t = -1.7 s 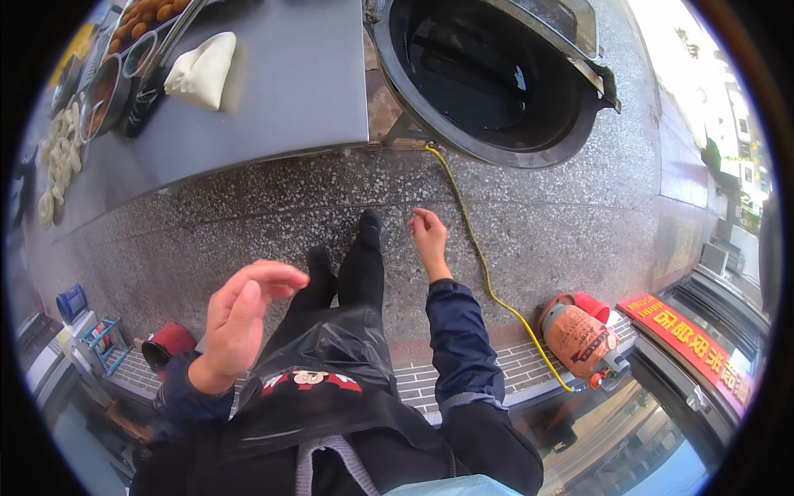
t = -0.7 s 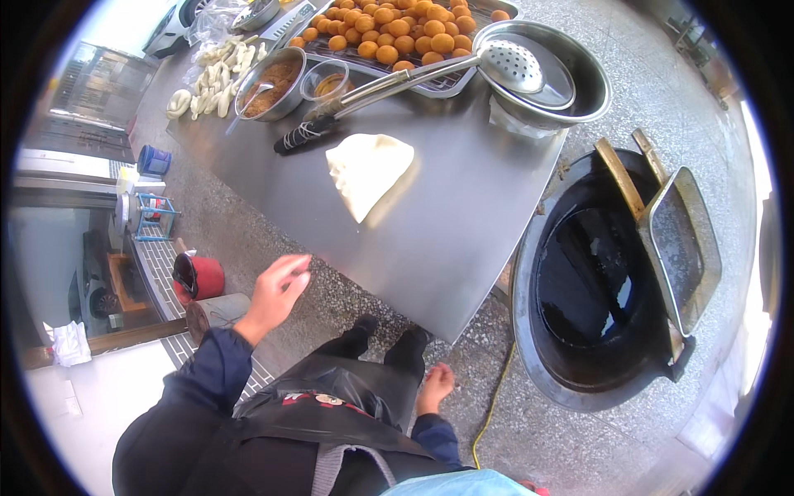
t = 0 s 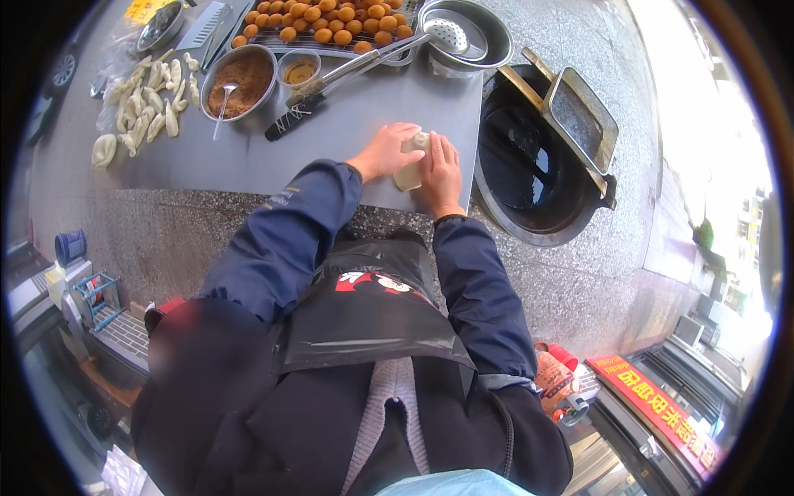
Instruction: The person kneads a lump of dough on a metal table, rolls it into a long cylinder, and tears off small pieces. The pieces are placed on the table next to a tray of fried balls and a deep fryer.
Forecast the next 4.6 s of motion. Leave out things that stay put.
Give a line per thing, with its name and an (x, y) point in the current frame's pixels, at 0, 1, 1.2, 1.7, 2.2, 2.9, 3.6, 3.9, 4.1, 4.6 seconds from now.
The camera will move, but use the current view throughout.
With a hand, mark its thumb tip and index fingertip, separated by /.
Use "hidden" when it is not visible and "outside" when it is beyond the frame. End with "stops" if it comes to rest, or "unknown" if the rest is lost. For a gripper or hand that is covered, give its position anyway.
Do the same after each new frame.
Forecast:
large lump of white dough: (412, 159) (414, 153) (414, 157) (411, 147) (405, 145) (410, 173) (421, 153) (415, 153) (426, 145) (416, 160)
left hand: (418, 151)/(418, 132) (419, 134)/(424, 121) (420, 141)/(426, 127) (403, 127)/(406, 106) (350, 182)/(355, 171) (409, 175)/(415, 165) (430, 122)/(423, 126) (431, 144)/(431, 141) (442, 103)/(439, 106) (420, 169)/(436, 142)
right hand: (421, 150)/(427, 132) (437, 138)/(436, 125) (435, 143)/(435, 135) (505, 173)/(501, 188) (485, 140)/(487, 133) (404, 186)/(416, 164) (445, 120)/(439, 122) (433, 148)/(437, 144) (445, 108)/(445, 110) (434, 176)/(435, 143)

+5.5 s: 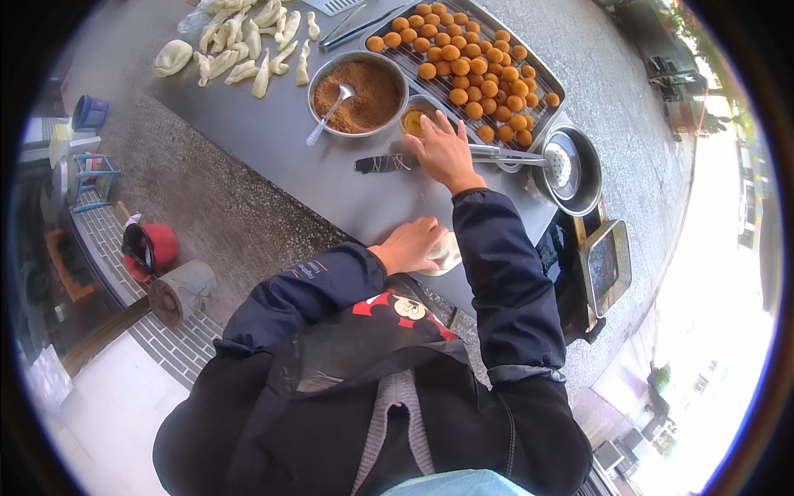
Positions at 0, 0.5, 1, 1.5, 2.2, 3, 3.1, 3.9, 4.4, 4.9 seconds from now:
large lump of white dough: (439, 250) (345, 233) (406, 238) (444, 255) (464, 235) (481, 221) (480, 220) (475, 233) (461, 237) (466, 249)
left hand: (435, 263)/(446, 229) (339, 248)/(332, 217) (397, 250)/(412, 216) (461, 256)/(461, 252) (493, 210)/(475, 211) (516, 183)/(504, 187) (516, 189)/(504, 190) (504, 199)/(497, 200) (474, 219)/(462, 223) (479, 258)/(488, 249)
right hand: (407, 140)/(424, 117) (456, 193)/(483, 174) (485, 256)/(503, 242) (454, 267)/(460, 253) (501, 218)/(490, 220) (520, 191)/(516, 194) (520, 193)/(516, 196) (511, 204)/(509, 206) (471, 263)/(491, 244) (483, 254)/(495, 237)

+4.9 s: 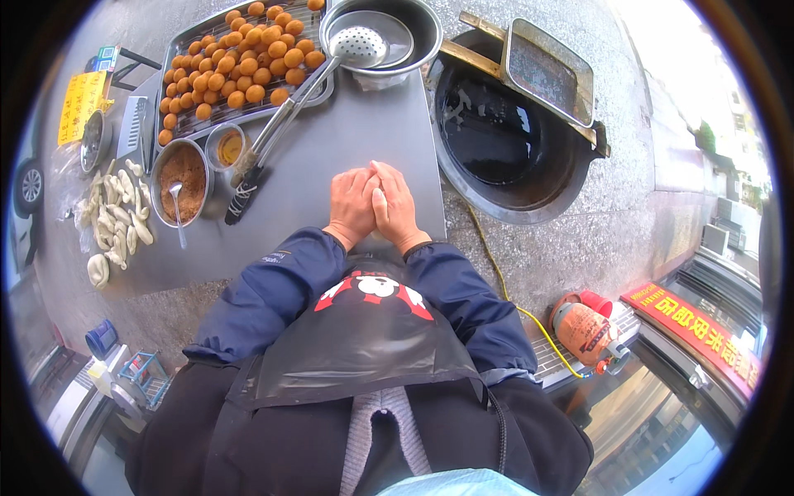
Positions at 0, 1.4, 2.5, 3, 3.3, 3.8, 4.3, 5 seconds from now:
large lump of white dough: (371, 191) (384, 162) (386, 163) (382, 186) (390, 165) (371, 200) stops
left hand: (382, 190)/(381, 175) (386, 111)/(381, 116) (387, 127)/(379, 136) (387, 176)/(390, 171) (386, 117)/(386, 122) (374, 172)/(376, 177) (382, 197)/(376, 186) (365, 149)/(367, 166)
right hand: (376, 185)/(375, 160) (390, 113)/(394, 119) (391, 125)/(392, 130) (393, 180)/(393, 174) (396, 121)/(397, 121) (382, 215)/(375, 181) (370, 193)/(371, 171) (374, 157)/(371, 156)

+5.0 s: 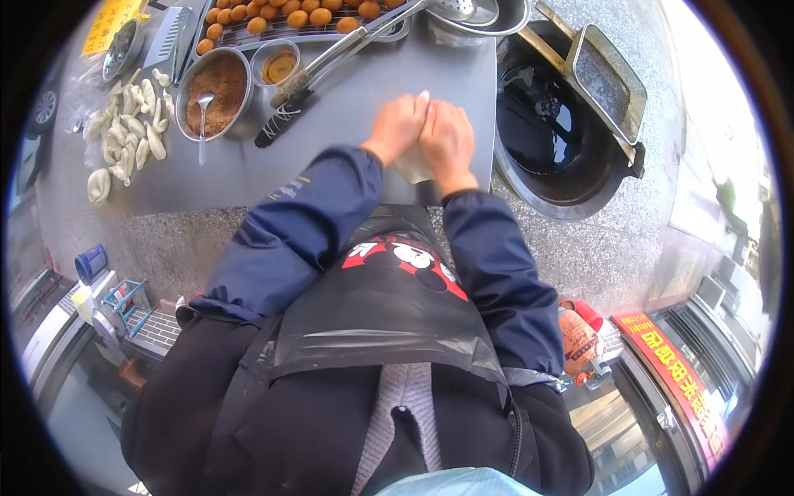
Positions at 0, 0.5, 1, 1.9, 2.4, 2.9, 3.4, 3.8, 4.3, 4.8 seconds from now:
large lump of white dough: (416, 151) (432, 122) (414, 122) (427, 124) (438, 108) (416, 130) (406, 165) (445, 122) (421, 137) (425, 131)
left hand: (427, 99)/(423, 117) (440, 71)/(436, 75) (449, 143)/(447, 136) (440, 104)/(435, 107) (444, 63)/(439, 72) (421, 101)/(409, 112) (434, 178)/(434, 165) (461, 85)/(457, 74) (336, 130)/(323, 102) (372, 83)/(388, 62)
right hand: (436, 109)/(431, 107) (446, 74)/(446, 71) (441, 137)/(443, 115) (440, 111)/(442, 98) (455, 70)/(452, 73) (434, 151)/(436, 117) (423, 169)/(430, 134) (457, 73)/(458, 64) (413, 117)/(418, 98) (423, 119)/(426, 100)

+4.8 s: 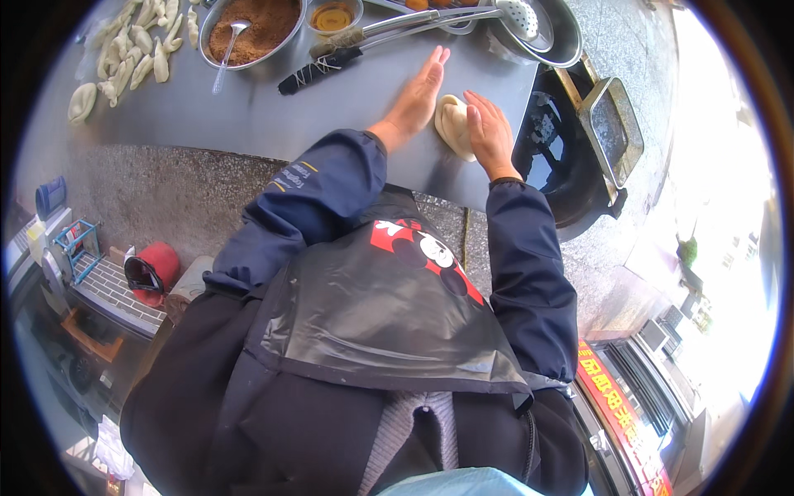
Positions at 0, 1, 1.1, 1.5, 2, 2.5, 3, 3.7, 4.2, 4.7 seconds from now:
large lump of white dough: (457, 126) (389, 104) (397, 118) (451, 146) (462, 111) (457, 122) (473, 106) (465, 123) (492, 108) (463, 133)
left hand: (433, 66)/(442, 51) (373, 125)/(377, 121) (388, 131)/(387, 119) (460, 129)/(463, 99) (463, 96)/(469, 84) (466, 63)/(474, 68) (477, 83)/(468, 91) (494, 152)/(493, 143) (525, 92)/(517, 92) (467, 131)/(473, 116)
right hand: (460, 115)/(466, 98) (371, 71)/(390, 59) (374, 110)/(388, 81) (459, 148)/(473, 122) (460, 110)/(472, 94) (489, 110)/(483, 99) (483, 93)/(484, 94) (456, 154)/(485, 135) (517, 87)/(527, 84) (458, 145)/(473, 126)

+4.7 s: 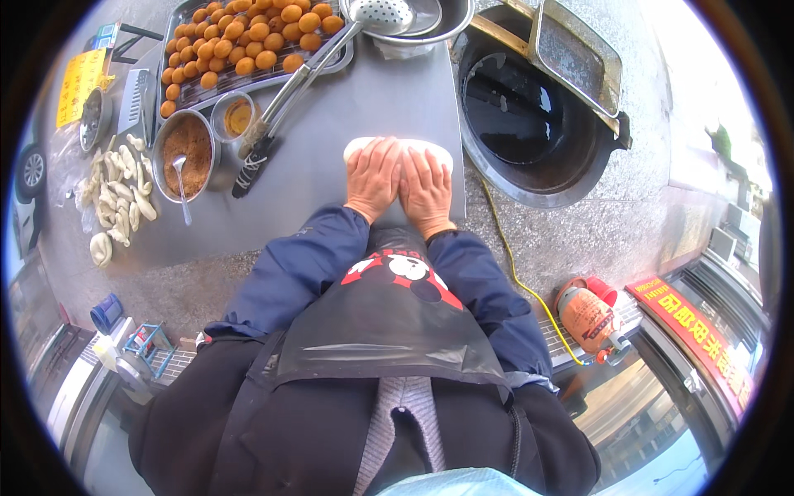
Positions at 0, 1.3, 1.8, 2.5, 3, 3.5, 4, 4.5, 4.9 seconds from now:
large lump of white dough: (398, 156) (378, 152) (381, 147) (380, 101) (382, 145) (390, 103) (374, 198) (385, 136) (370, 165)
left hand: (401, 152)/(401, 135) (380, 116)/(376, 124) (390, 129)/(377, 134) (415, 84)/(411, 74) (376, 150)/(371, 132) (382, 82)/(378, 84) (376, 201)/(369, 183) (391, 78)/(387, 88) (425, 177)/(423, 169)
right hand: (399, 170)/(403, 146) (385, 115)/(386, 118) (410, 106)/(407, 91) (392, 76)/(392, 63) (386, 155)/(391, 130) (400, 84)/(404, 85) (384, 212)/(382, 189) (396, 90)/(397, 93) (407, 175)/(415, 150)

